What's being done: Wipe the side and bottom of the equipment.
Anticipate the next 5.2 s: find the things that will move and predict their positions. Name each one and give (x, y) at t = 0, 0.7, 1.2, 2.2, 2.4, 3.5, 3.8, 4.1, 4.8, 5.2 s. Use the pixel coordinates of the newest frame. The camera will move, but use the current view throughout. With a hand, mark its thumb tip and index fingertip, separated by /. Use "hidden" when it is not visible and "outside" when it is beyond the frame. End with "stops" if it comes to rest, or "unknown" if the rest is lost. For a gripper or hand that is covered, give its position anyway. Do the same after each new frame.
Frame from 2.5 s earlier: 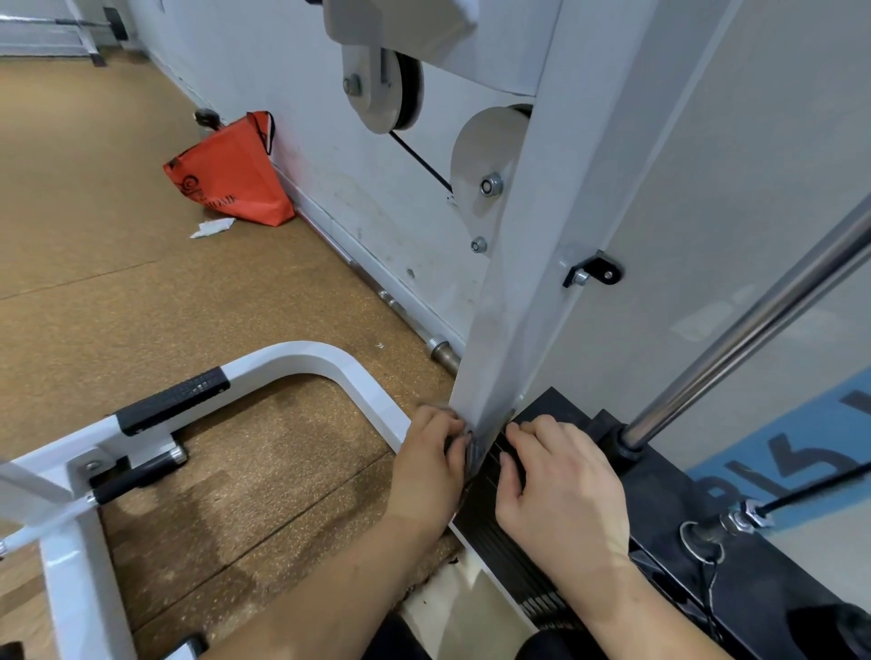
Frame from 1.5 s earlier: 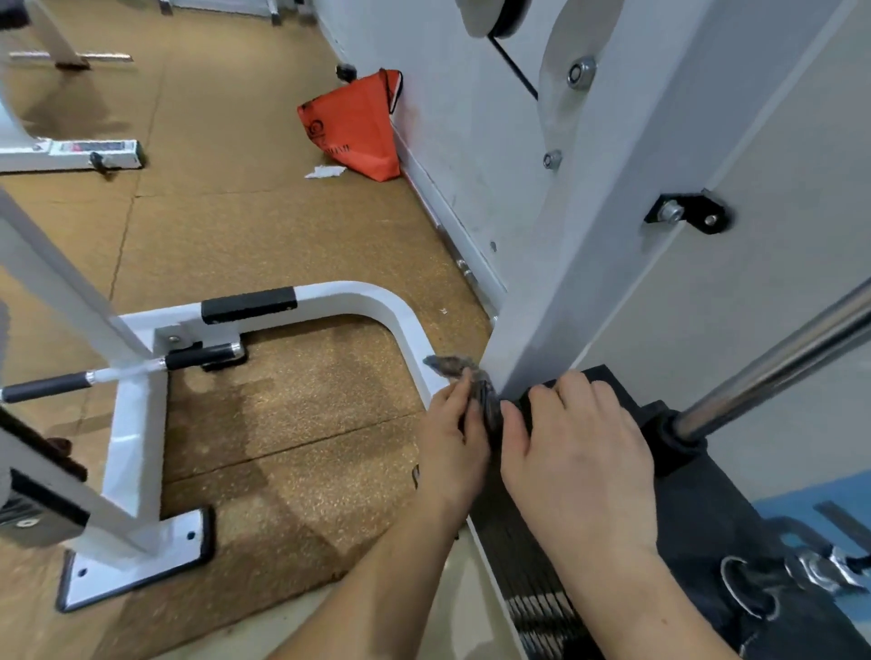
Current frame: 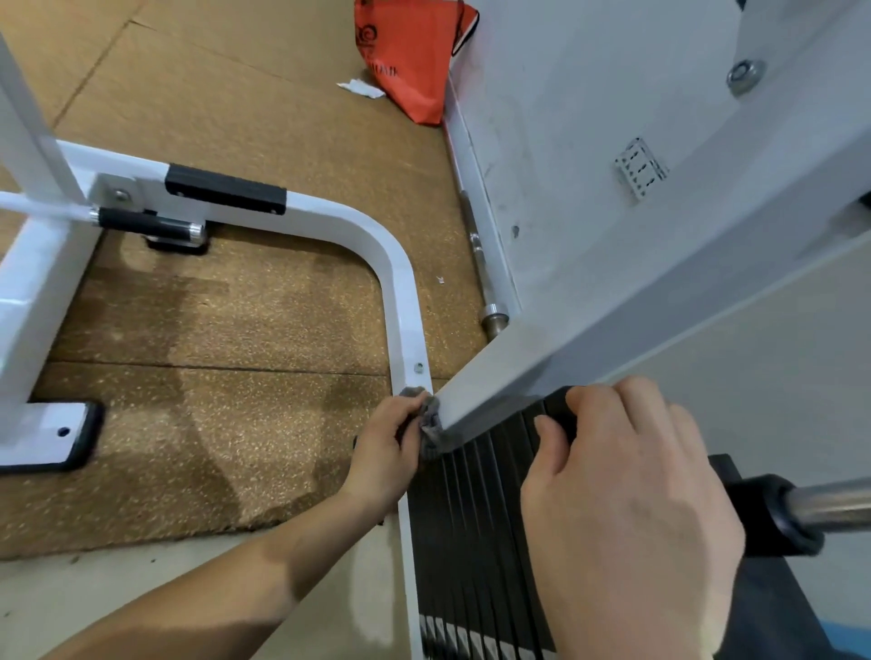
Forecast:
gray cleaning cloth: (426, 422) (407, 430) (390, 459) (401, 447) (424, 421) (524, 352) (628, 230) (665, 208) (511, 332) (590, 274)
left hand: (415, 420)/(428, 403) (401, 456)/(409, 409) (381, 479)/(389, 425) (388, 449)/(401, 454) (412, 423)/(422, 414) (525, 318)/(542, 300) (622, 223)/(646, 197) (657, 190)/(676, 168) (492, 354)/(533, 297) (570, 269)/(614, 220)
right hand: (565, 438)/(583, 442) (550, 452)/(588, 442) (553, 450)/(586, 441) (541, 438)/(578, 432) (545, 430)/(579, 430) (570, 412)/(578, 432) (577, 411)/(570, 433) (556, 445)/(561, 440) (571, 394)/(566, 432) (678, 338)/(632, 341)

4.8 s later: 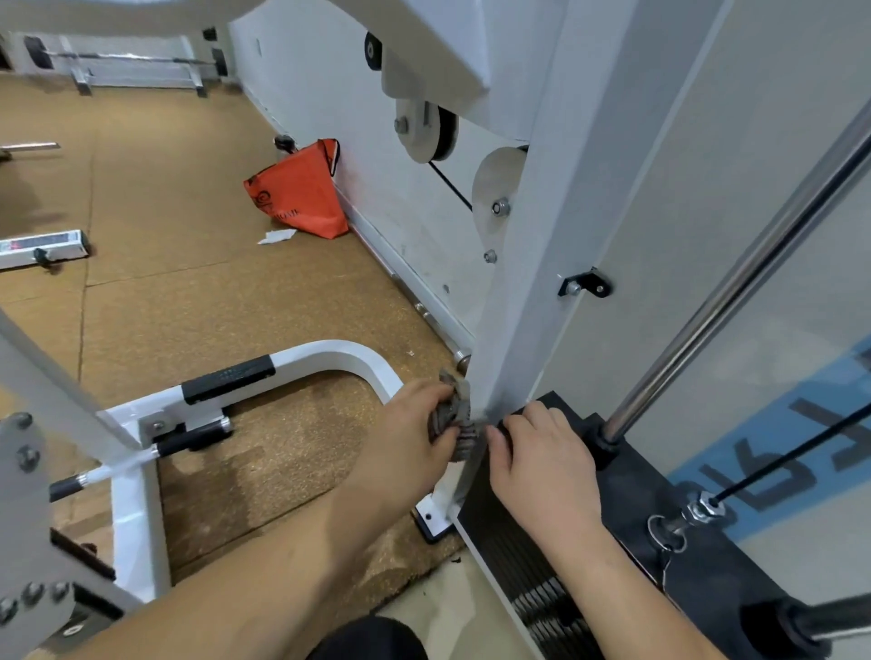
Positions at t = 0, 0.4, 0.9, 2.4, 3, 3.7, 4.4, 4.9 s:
gray cleaning cloth: (453, 415) (461, 393) outside hidden hidden hidden hidden hidden
left hand: (450, 431)/(455, 393) (453, 396)/(461, 364) outside/(846, 227) unknown
right hand: (498, 428)/(509, 445) (506, 401)/(497, 404) outside unknown

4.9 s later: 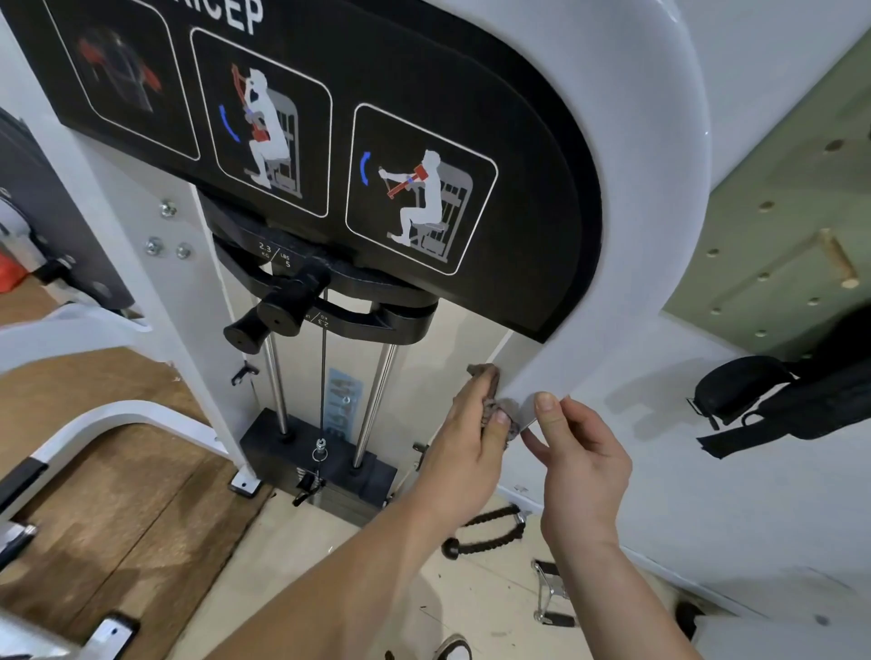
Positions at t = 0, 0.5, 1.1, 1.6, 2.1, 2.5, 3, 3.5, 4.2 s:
gray cleaning cloth: (497, 406) (519, 377) (532, 379) (517, 387) (479, 418) (483, 408) (470, 418) (448, 448) (443, 455)
left hand: (502, 410)/(495, 362) (540, 383)/(529, 348) (550, 381)/(523, 335) (528, 399)/(504, 344) (492, 423)/(473, 378) (492, 421)/(481, 378) (482, 432)/(474, 393) (459, 455)/(452, 423) (445, 463)/(440, 435)
right hand: (544, 399)/(541, 399) (590, 398)/(542, 396) (588, 397)/(540, 397) (557, 413)/(531, 414) (540, 417)/(521, 427) (540, 418)/(524, 432) (540, 421)/(529, 421) (504, 441)/(488, 452) (469, 473)/(461, 468)

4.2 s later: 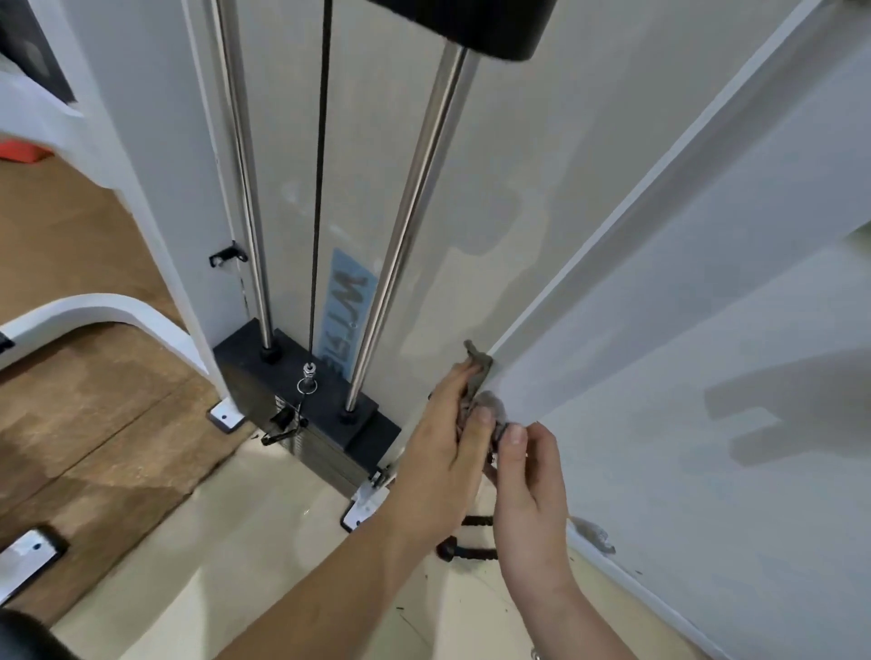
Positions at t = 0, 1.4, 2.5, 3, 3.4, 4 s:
gray cleaning cloth: (479, 395) (418, 469) (386, 495) (381, 501) stops
left hand: (479, 407)/(480, 364) (423, 475)/(419, 430) (395, 498)/(381, 469) (380, 501)/(377, 477) stops
right hand: (521, 426)/(501, 425) (435, 488)/(459, 463) (400, 504)/(407, 491) (395, 504)/(401, 498) (394, 504)/(387, 510) (384, 514)/(381, 506)

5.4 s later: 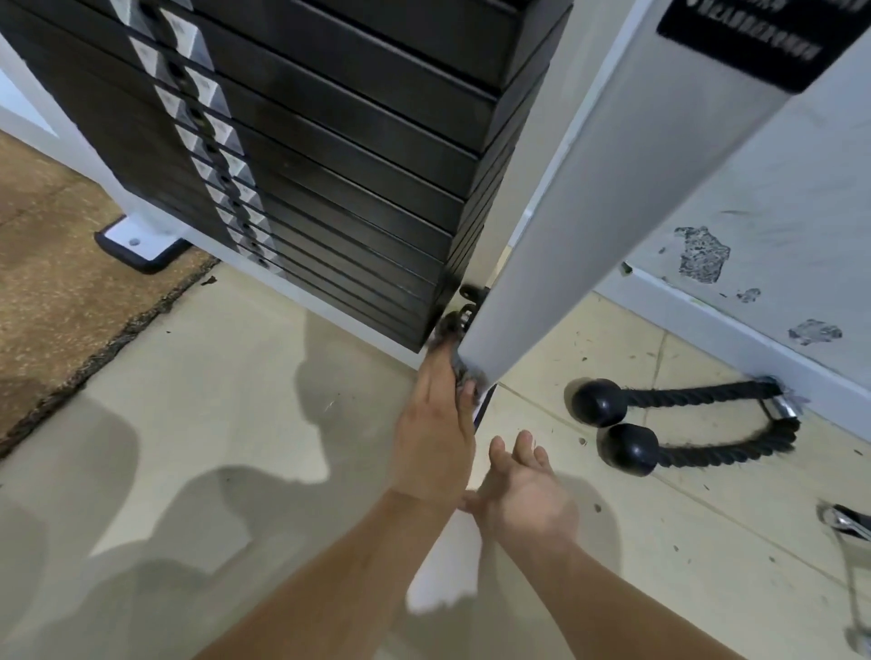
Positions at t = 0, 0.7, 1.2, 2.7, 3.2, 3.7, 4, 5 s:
gray cleaning cloth: (460, 357) (423, 375) (421, 372) (432, 406) (427, 444) (270, 364) (227, 306) (170, 225)
left hand: (468, 375)/(457, 332) (433, 405)/(419, 356) (421, 395)/(427, 388) (456, 432)/(444, 401) (418, 461)/(424, 450) (256, 356)/(270, 344) (209, 306)/(214, 291) (184, 234)/(178, 214)
right hand: (454, 483)/(499, 431) (453, 489)/(484, 423) (454, 489)/(481, 423) (458, 485)/(478, 425) (450, 491)/(482, 436) (284, 421)/(314, 364) (281, 444)/(303, 337) (287, 450)/(302, 337)

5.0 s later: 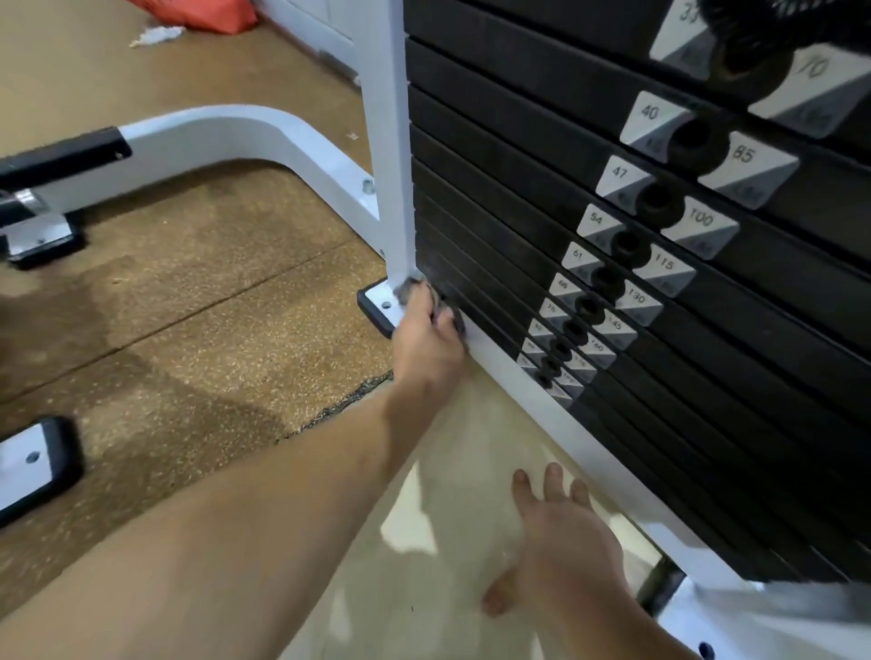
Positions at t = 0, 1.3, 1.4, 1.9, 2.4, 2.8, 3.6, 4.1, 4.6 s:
gray cleaning cloth: (431, 302) (519, 403) (512, 402) (528, 396) (614, 482) (705, 597) outside (863, 629) (802, 585)
left hand: (442, 315)/(440, 293) (512, 421)/(502, 373) (513, 411)/(480, 351) (522, 401)/(525, 397) (587, 478)/(600, 486) (671, 597)/(692, 591) outside outside outside
right hand: (481, 599)/(518, 451) (483, 596)/(523, 459) (489, 605)/(526, 474) (515, 657)/(562, 544) outside outside outside outside/(848, 627) (823, 611)/(785, 580)

